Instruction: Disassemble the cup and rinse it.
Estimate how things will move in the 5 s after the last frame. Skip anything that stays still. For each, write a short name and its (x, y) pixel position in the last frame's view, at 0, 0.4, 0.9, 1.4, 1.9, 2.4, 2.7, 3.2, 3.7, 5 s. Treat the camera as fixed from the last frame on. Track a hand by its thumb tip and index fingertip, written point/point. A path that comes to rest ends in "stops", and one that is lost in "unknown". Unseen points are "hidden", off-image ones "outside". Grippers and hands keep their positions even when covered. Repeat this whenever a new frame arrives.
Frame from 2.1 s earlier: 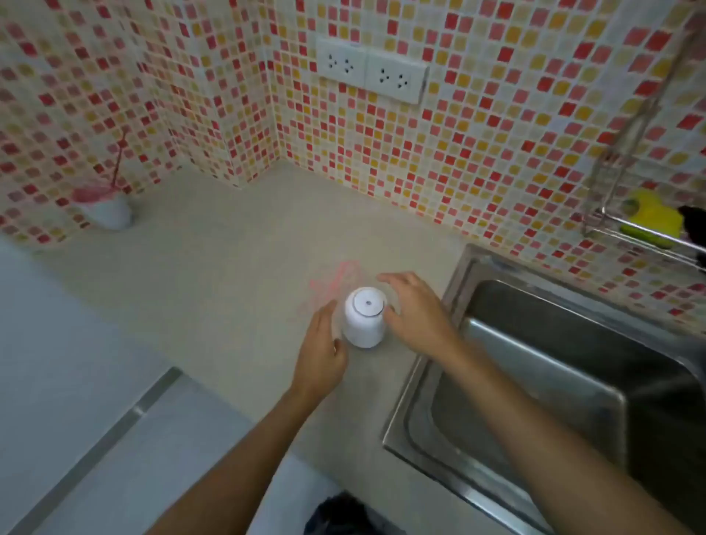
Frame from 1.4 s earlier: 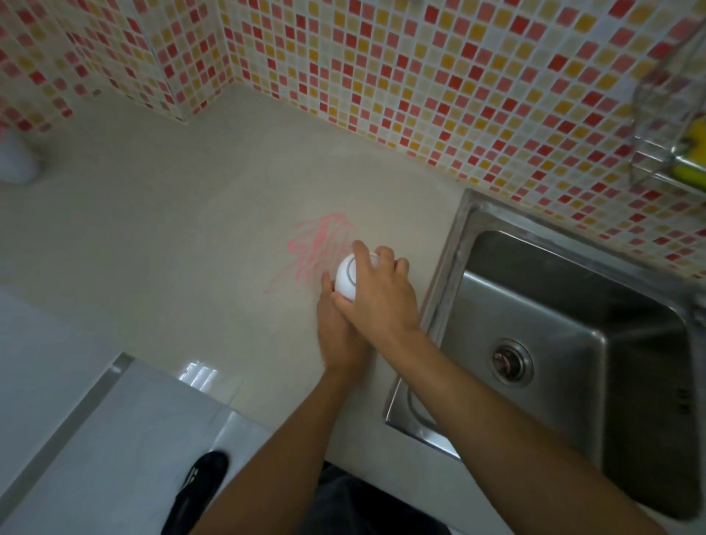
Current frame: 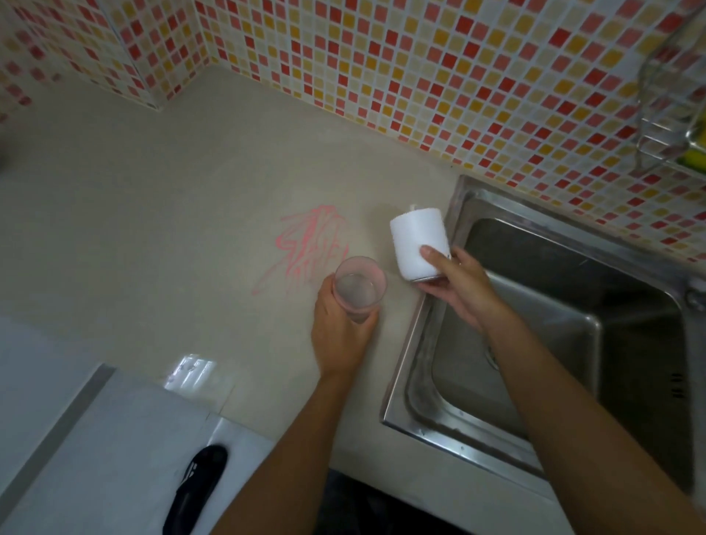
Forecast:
white cylindrical cup cover: (420, 245) (409, 259) (398, 259) stops
clear plastic cup: (359, 287) (358, 287) (357, 294) (490, 359) (505, 359) (528, 353) (529, 347) (573, 333) (694, 326) outside
white stirrer stick: (414, 207) (411, 258) stops
chrome faucet handle: hidden hidden (704, 302) (704, 302) (704, 302) (704, 302) (704, 302) (704, 302) (701, 306) (682, 300)
left hand: (378, 307)/(329, 276) (380, 305)/(332, 275) (385, 311)/(339, 278) (499, 393)/(489, 330) (497, 374)/(500, 341) (491, 355)/(526, 329) (491, 350)/(526, 321) (563, 350)/(565, 312) (681, 349)/(691, 298) outside
right hand: (421, 251)/(430, 248) (389, 292)/(421, 248) (455, 366)/(489, 332) (553, 420)/(594, 410) (556, 428)/(582, 415) (551, 430)/(569, 406) (551, 428)/(565, 405) (694, 405)/outside outside (694, 325)/(694, 308)

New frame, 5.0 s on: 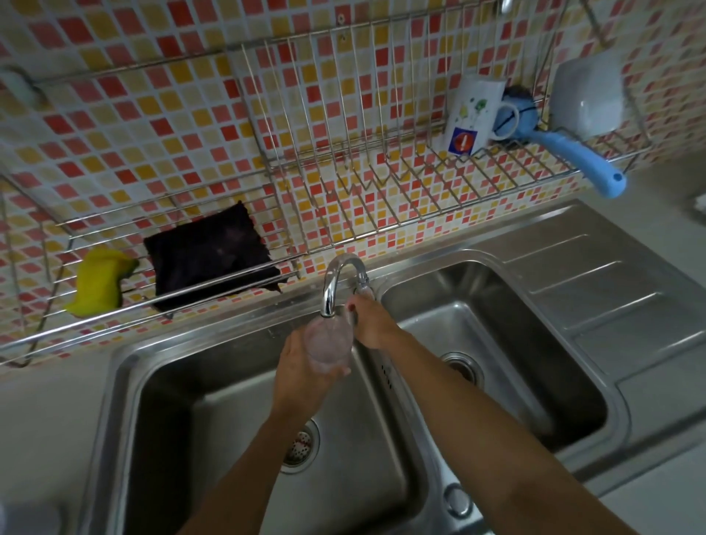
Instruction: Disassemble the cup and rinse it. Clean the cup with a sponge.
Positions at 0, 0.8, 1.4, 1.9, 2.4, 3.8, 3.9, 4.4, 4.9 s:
clear plastic cup: (329, 343) (313, 360) (302, 392) (267, 390) (252, 409) (80, 437) (79, 433) (86, 433) (163, 423)
yellow sponge: (99, 281) (99, 281) (99, 281) (99, 281) (99, 281) (87, 279) (89, 268) (85, 344) (208, 413)
left hand: (350, 369)/(317, 324) (324, 392)/(297, 345) (279, 419)/(291, 373) (262, 434)/(283, 381) (240, 450)/(229, 399) (112, 463)/(44, 416) (109, 461)/(39, 409) (101, 468)/(54, 414) (167, 453)/(146, 386)
right hand: (355, 324)/(346, 312) (361, 317)/(358, 302) (390, 390)/(390, 353) (393, 390)/(390, 352) (369, 401)/(369, 359) (37, 297)/(47, 247) (47, 299)/(73, 276) (46, 390)/outside (209, 450)/(166, 445)

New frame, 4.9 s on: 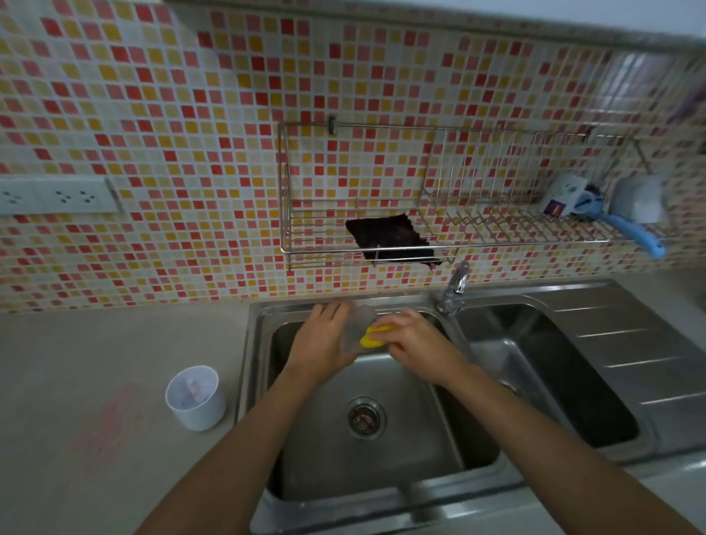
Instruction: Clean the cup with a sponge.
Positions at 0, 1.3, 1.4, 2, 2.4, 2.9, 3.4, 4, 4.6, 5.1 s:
clear plastic cup: (359, 329) (371, 323) (371, 322) (378, 318) (381, 328) (376, 319) (379, 319) (380, 320) (371, 325) (368, 315)
yellow sponge: (376, 335) (374, 336) (373, 336) (385, 344) (379, 351) (384, 324) (377, 335) (382, 323) (381, 333) (376, 320)
left hand: (358, 348)/(352, 303) (377, 349)/(370, 305) (377, 346)/(372, 303) (380, 339)/(378, 299) (385, 354)/(386, 310) (395, 343)/(380, 298) (381, 341)/(382, 296) (378, 342)/(382, 296) (373, 351)/(374, 300) (382, 343)/(362, 294)
right hand: (391, 349)/(368, 338) (400, 343)/(380, 330) (398, 342)/(379, 330) (394, 334)/(380, 328) (399, 344)/(383, 342) (405, 336)/(391, 326) (397, 342)/(379, 337) (402, 338)/(385, 330) (402, 345)/(385, 334) (395, 326)/(381, 316)

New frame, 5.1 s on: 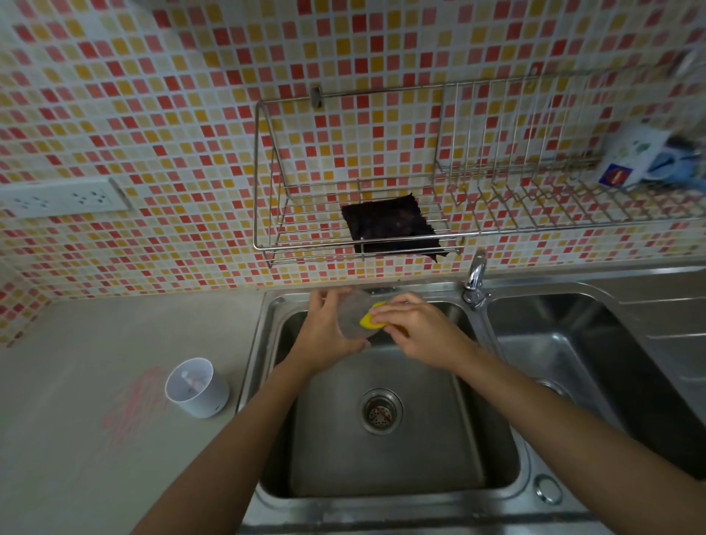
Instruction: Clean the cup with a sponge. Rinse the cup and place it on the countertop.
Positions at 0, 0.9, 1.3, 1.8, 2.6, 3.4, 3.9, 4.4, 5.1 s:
clear plastic cup: (357, 314) (326, 329) (319, 320) (319, 331) (319, 331) (326, 348) (306, 351) (300, 338) (332, 340)
yellow sponge: (374, 317) (342, 330) (332, 328) (328, 343) (333, 331) (332, 344) (343, 339) (305, 221) (317, 233)
left hand: (372, 346)/(352, 290) (325, 359)/(335, 300) (331, 354)/(316, 294) (319, 363)/(326, 305) (332, 364)/(318, 302) (318, 382)/(329, 318) (307, 385)/(305, 320) (307, 365)/(301, 305) (341, 371)/(328, 318)
right hand: (387, 328)/(370, 316) (365, 350)/(336, 335) (348, 337)/(327, 327) (347, 355)/(323, 345) (347, 347)/(328, 334) (359, 365)/(330, 349) (338, 323)/(336, 314) (306, 215)/(304, 219) (365, 285)/(358, 261)

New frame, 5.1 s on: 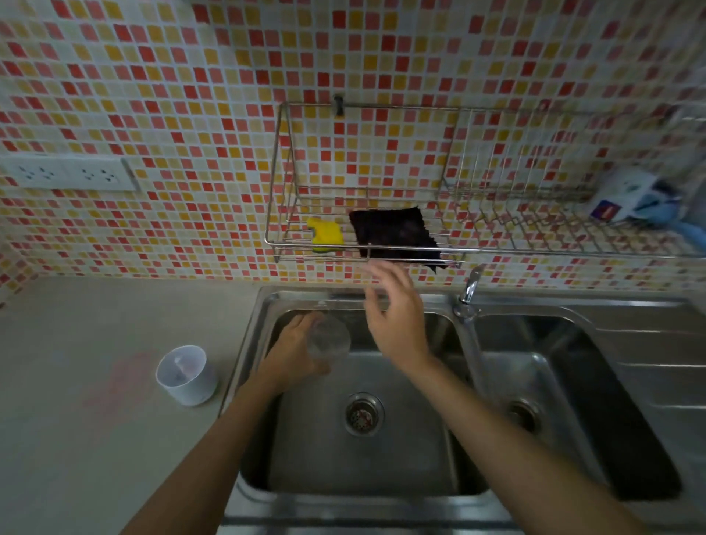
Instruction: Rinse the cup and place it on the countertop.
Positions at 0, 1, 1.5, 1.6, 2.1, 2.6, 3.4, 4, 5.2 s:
clear plastic cup: (328, 339) (453, 345) (444, 343) (441, 338) (446, 361) (449, 354) (449, 345) (390, 403) (348, 405)
left hand: (334, 369)/(325, 317) (464, 371)/(450, 323) (458, 365)/(442, 331) (457, 361)/(438, 327) (459, 384)/(442, 345) (463, 373)/(443, 340) (464, 365)/(446, 329) (410, 409)/(383, 373) (349, 440)/(364, 392)
right hand: (368, 288)/(364, 264) (460, 342)/(441, 320) (466, 338)/(444, 318) (469, 338)/(446, 317) (468, 339)/(445, 316) (452, 331)/(445, 319) (470, 302)/(467, 310) (431, 436)/(440, 414) (423, 456)/(430, 429)

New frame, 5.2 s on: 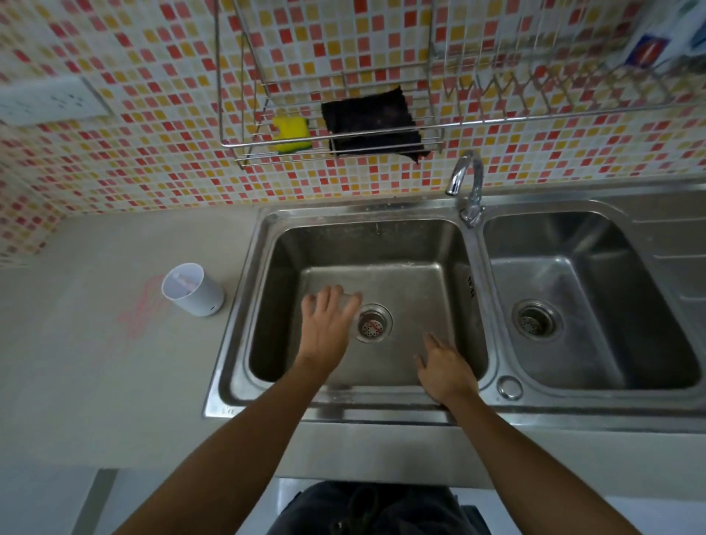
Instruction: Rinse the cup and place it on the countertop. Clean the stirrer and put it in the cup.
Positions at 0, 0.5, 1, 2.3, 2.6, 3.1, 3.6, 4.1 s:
clear plastic cup: (340, 309) (212, 320) (170, 333) stops
yellow sponge: (291, 133) (291, 133) (291, 133) (291, 133) (282, 130) (273, 92) (319, 202) (381, 212)
white stirrer stick: (184, 282) (184, 282) (184, 282) (163, 228) (208, 202) (235, 203) (288, 202) (355, 220)
left hand: (342, 339)/(353, 296) (232, 334)/(195, 302) (189, 345)/(152, 320) (149, 221)/(155, 215) (193, 200)/(197, 195) (220, 214)/(219, 208) (282, 206)/(281, 201) (344, 221)/(343, 218)
right hand: (417, 353)/(427, 331) (323, 328)/(333, 308) (229, 309)/(244, 279) (183, 196)/(180, 167) (259, 97)/(264, 87) (249, 77)/(263, 73) (310, 201)/(308, 183) (378, 220)/(377, 199)

